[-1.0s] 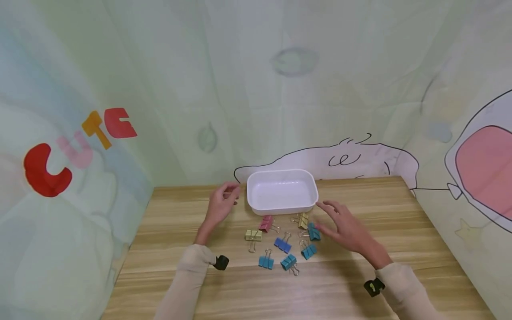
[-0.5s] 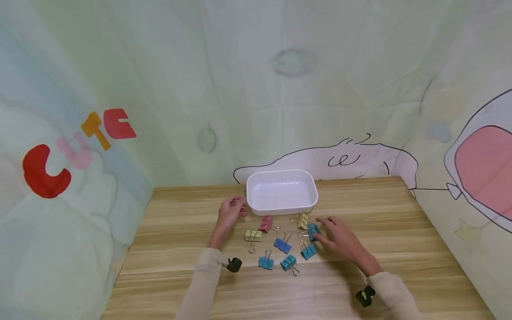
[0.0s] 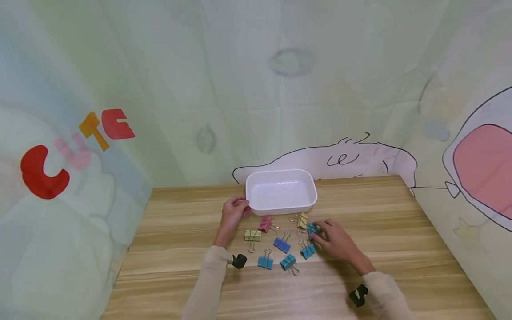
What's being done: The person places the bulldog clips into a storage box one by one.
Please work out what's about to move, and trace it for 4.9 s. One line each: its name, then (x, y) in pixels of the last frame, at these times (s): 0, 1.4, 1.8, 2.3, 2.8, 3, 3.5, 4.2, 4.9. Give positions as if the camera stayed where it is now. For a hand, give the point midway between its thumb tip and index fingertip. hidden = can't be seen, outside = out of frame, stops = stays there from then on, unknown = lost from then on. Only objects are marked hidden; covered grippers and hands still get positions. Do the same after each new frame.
teal binder clip: (312, 229) (316, 226) (320, 217) (316, 183) (301, 173) (299, 173) (298, 201) stops
right hand: (302, 228) (308, 226) (313, 216) (309, 183) (294, 174) (292, 174) (290, 176) (293, 194) (287, 230)

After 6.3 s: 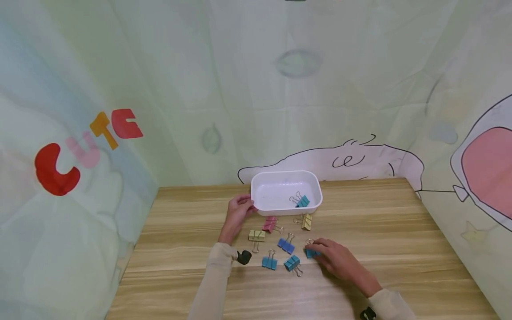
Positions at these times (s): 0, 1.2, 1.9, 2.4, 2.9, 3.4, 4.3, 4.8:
teal binder clip: (311, 252) (307, 219) (296, 180) (293, 173) (279, 205) stops
right hand: (299, 250) (296, 220) (285, 184) (282, 176) (278, 175) (282, 189) (295, 223) (293, 223)

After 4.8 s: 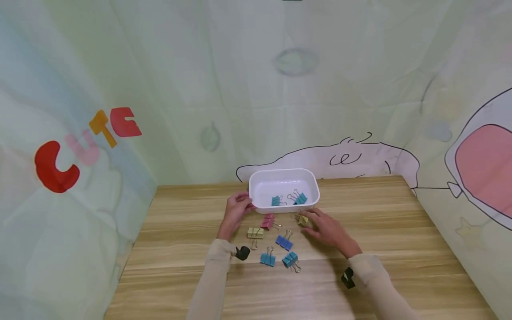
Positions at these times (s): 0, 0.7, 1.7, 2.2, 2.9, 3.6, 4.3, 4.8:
yellow binder clip: (303, 220) (303, 222) (301, 217) (288, 193) (262, 183) (270, 202) stops
right hand: (291, 220) (290, 222) (285, 216) (273, 194) (258, 187) (259, 188) (269, 218) (274, 238)

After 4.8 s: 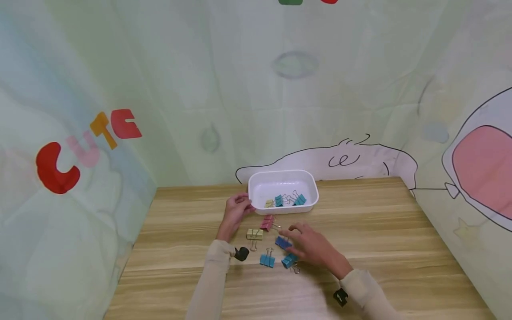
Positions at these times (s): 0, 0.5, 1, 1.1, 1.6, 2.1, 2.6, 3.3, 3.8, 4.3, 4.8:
dark blue binder clip: (283, 244) (284, 243) (284, 242) (283, 241) (287, 238) (284, 220) (271, 193) (264, 183) (260, 200) stops
right hand: (273, 239) (274, 243) (272, 242) (272, 242) (276, 238) (273, 220) (261, 195) (253, 184) (252, 185) (256, 196) (271, 217)

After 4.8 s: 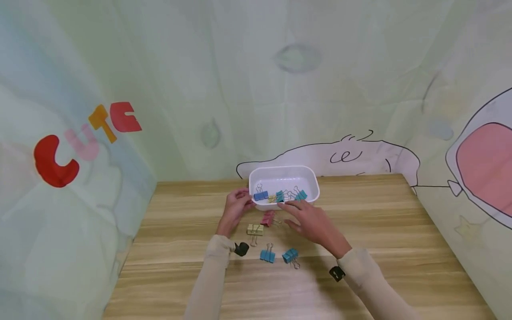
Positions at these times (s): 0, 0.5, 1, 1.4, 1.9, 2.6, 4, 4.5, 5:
teal binder clip: (290, 255) (290, 255) (290, 256) (289, 256) (291, 250) (311, 205) (303, 173) (298, 179) (298, 179)
right hand: (271, 213) (281, 242) (283, 253) (283, 254) (284, 248) (303, 206) (299, 163) (296, 167) (284, 184)

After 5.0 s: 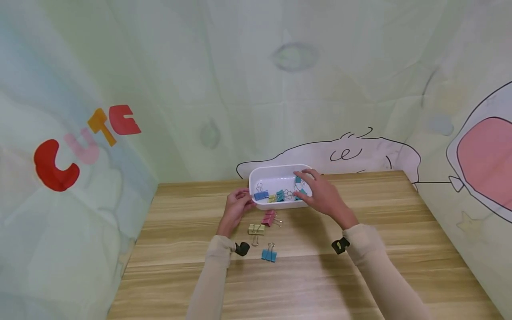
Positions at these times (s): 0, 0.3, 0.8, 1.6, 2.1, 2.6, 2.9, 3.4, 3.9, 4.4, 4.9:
teal binder clip: (269, 255) (269, 255) (269, 255) (269, 256) (268, 257) (267, 257) (267, 253) (269, 239) (275, 213) (279, 186) (274, 174)
right hand: (284, 184) (278, 200) (266, 231) (257, 256) (257, 256) (257, 257) (257, 252) (260, 240) (264, 214) (268, 190) (263, 176)

